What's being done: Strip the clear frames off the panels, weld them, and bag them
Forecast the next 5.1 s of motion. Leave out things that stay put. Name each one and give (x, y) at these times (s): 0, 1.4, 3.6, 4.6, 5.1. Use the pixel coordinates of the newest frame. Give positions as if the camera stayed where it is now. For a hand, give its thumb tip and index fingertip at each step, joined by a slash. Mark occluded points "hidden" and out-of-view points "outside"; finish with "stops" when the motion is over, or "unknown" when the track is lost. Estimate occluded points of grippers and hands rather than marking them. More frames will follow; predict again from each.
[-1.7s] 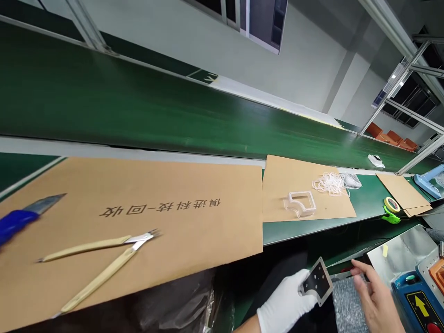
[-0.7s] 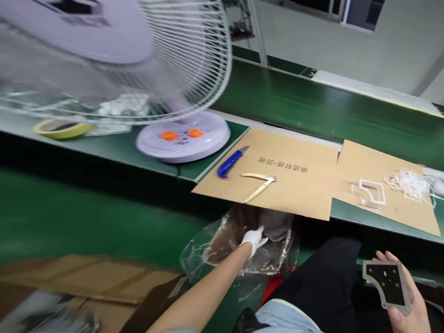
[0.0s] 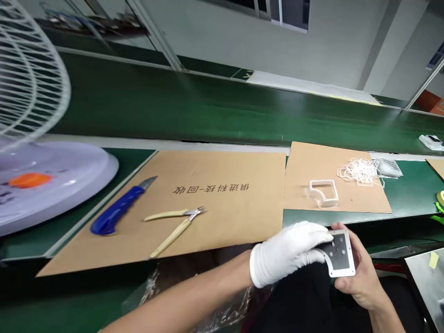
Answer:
black panel with gray border: (338, 253) (324, 191) hidden hidden hidden
left hand: (327, 255)/(335, 237) (315, 189)/(313, 191) outside outside outside
right hand: (339, 282)/(341, 223) (319, 208)/(326, 179) outside outside outside

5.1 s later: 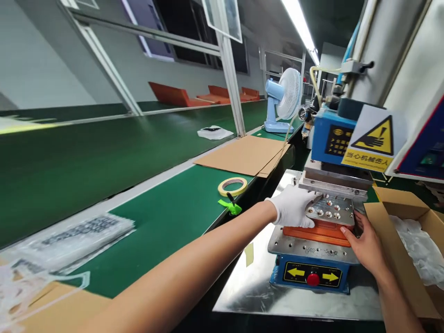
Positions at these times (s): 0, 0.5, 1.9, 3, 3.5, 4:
metal plate with holes: (330, 208) (312, 213) (258, 267) hidden hidden hidden
left hand: (312, 227)/(316, 203) (292, 234)/(299, 201) (267, 274)/(258, 251) unknown
right hand: (345, 225)/(351, 210) (341, 226)/(347, 207) outside/(313, 278) unknown

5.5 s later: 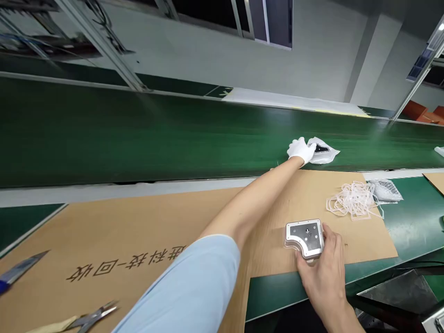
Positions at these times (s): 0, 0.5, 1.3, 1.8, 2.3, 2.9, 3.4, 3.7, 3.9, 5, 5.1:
black panel with gray border: (306, 237) (376, 325) outside outside outside outside hidden hidden hidden hidden hidden
clear plastic housing: (304, 242) (361, 332) outside outside outside outside hidden hidden hidden hidden hidden
clear case with black panel: (320, 149) (329, 153) stops
left hand: (317, 146)/(308, 143) outside/(384, 275) unknown
right hand: (303, 249)/(322, 225) outside/(384, 321) unknown

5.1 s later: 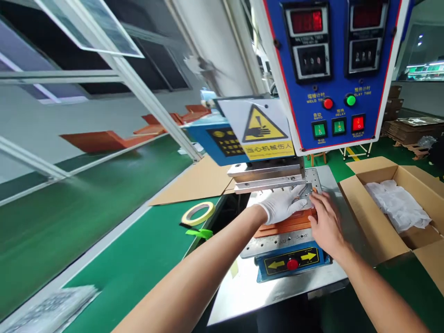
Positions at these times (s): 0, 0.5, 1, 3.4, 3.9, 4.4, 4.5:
metal plate with holes: (297, 197) (280, 197) (279, 199) (277, 197) (273, 199) (281, 200) (281, 200)
left hand: (305, 201)/(304, 185) (243, 212)/(249, 215) unknown
right hand: (312, 216)/(305, 197) (265, 218)/(261, 207) (257, 213)/(263, 207) (250, 215)/(259, 206) (260, 220)/(257, 208) (323, 253)/(329, 233) (322, 255)/(326, 234)

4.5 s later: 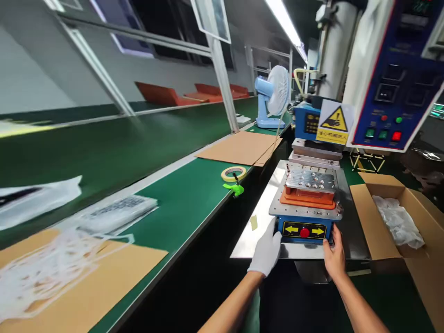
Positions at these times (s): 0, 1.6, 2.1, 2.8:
white foam bag: hidden (415, 222) (250, 303) outside
right hand: (326, 237)/(332, 222) (411, 224)/(410, 220) (253, 315)/(252, 282) outside/(212, 296)

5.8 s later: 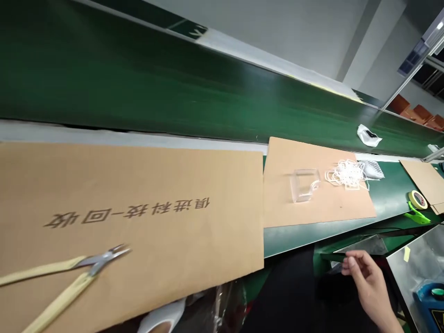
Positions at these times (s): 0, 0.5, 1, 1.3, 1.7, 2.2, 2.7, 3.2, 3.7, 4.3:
clear plastic housing: (305, 185) (305, 185) (305, 185) (312, 180) (312, 185) (314, 192) (315, 201) stops
thin translucent gasket frame: hidden (336, 181) (355, 173) (376, 184) (390, 209) (382, 224) (342, 257) (322, 236) (325, 235) (321, 223)
right hand: (351, 258)/(346, 255) (337, 184)/(335, 185) (363, 164)/(361, 169) (381, 183)/(377, 184) (403, 216)/(389, 201) (391, 231)/(382, 202) (351, 246)/(340, 246) (338, 234)/(331, 220) (335, 238)/(324, 227) (331, 225)/(327, 222)

